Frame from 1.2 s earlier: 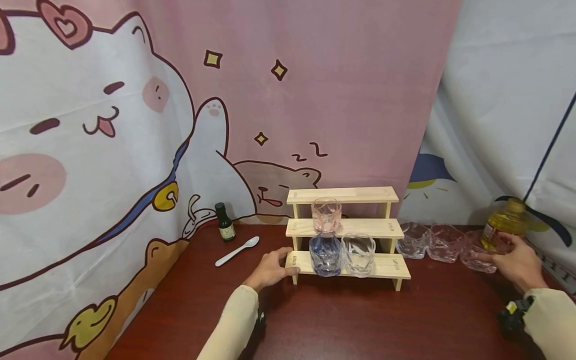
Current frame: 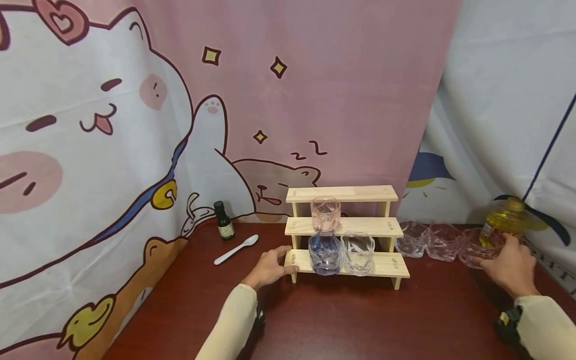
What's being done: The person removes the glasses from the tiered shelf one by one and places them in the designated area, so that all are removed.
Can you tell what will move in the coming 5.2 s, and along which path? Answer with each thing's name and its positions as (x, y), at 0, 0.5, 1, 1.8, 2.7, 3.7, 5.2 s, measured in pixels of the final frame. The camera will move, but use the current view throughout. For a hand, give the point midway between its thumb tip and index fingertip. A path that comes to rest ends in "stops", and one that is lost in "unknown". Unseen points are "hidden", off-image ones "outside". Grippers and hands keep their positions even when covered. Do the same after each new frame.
peach-pink faceted glass: (326, 214) (326, 214) (326, 214) (326, 214) (325, 213) (324, 211) (349, 218)
right hand: (498, 247) (471, 228) (427, 220) (365, 214) (331, 205) (329, 202) (352, 206)

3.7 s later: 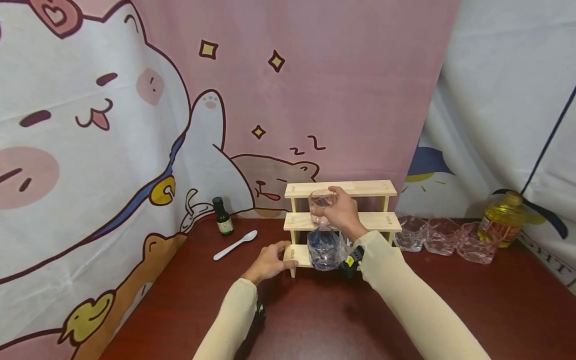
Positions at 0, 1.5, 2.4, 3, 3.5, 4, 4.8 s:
peach-pink faceted glass: (323, 207) (348, 213) (383, 236) (406, 244) (428, 249) (431, 254) (424, 257)
right hand: (328, 198) (350, 201) (386, 224) (410, 230) (431, 236) (434, 244) (428, 249)

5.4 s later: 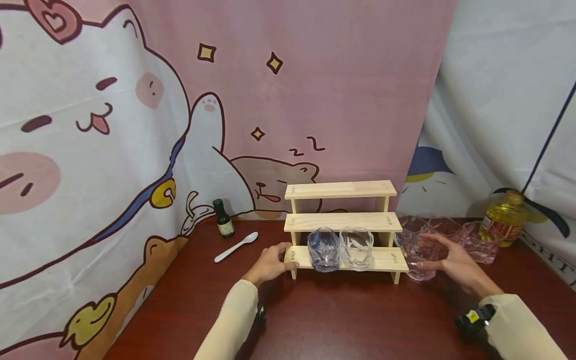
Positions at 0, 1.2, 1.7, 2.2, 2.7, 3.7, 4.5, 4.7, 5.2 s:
clear faceted glass: (356, 249) (356, 249) (356, 249) (356, 248) (357, 247) (361, 248) (374, 249) (379, 249) (402, 248)
right hand: (425, 249) (422, 246) (383, 246) (365, 238) (359, 238) (362, 238) (375, 238) (379, 238) (402, 235)

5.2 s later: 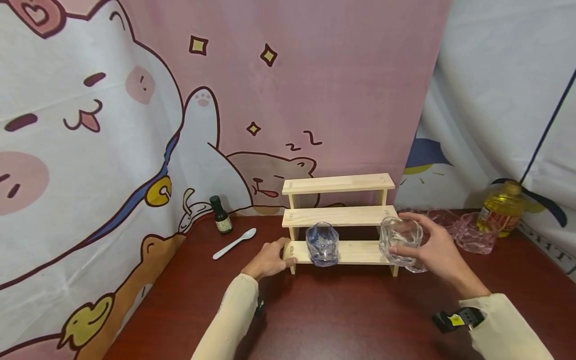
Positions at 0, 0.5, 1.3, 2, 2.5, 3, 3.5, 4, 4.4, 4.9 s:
clear faceted glass: (400, 242) (431, 243) (464, 245) (465, 253) (460, 257) stops
right hand: (400, 229) (431, 231) (470, 230) (470, 241) (467, 245) (462, 246) (466, 248) (427, 264) (367, 263) (339, 247)

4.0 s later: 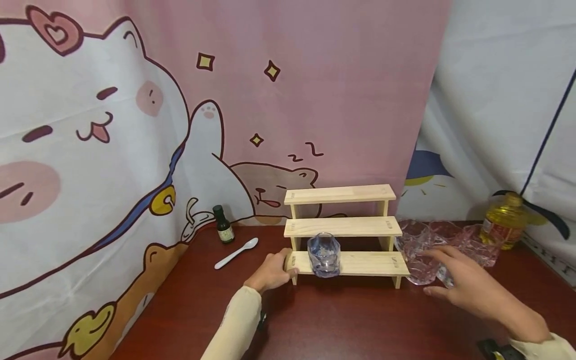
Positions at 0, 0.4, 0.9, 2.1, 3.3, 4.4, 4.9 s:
blue faceted glass: (324, 255) (324, 255) (324, 255) (324, 255) (340, 265) (390, 287) (409, 298)
right hand: (429, 274) (369, 272) (341, 256) (324, 247) (338, 256) (388, 277) (409, 286)

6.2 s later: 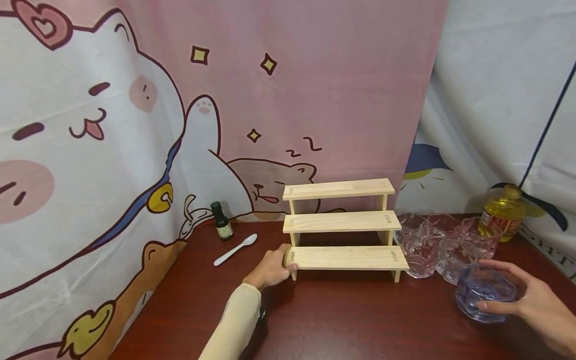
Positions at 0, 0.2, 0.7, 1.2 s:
blue faceted glass: (485, 293) (495, 291) (509, 280) (509, 267)
right hand: (485, 278) (491, 273) (509, 258) (509, 249)

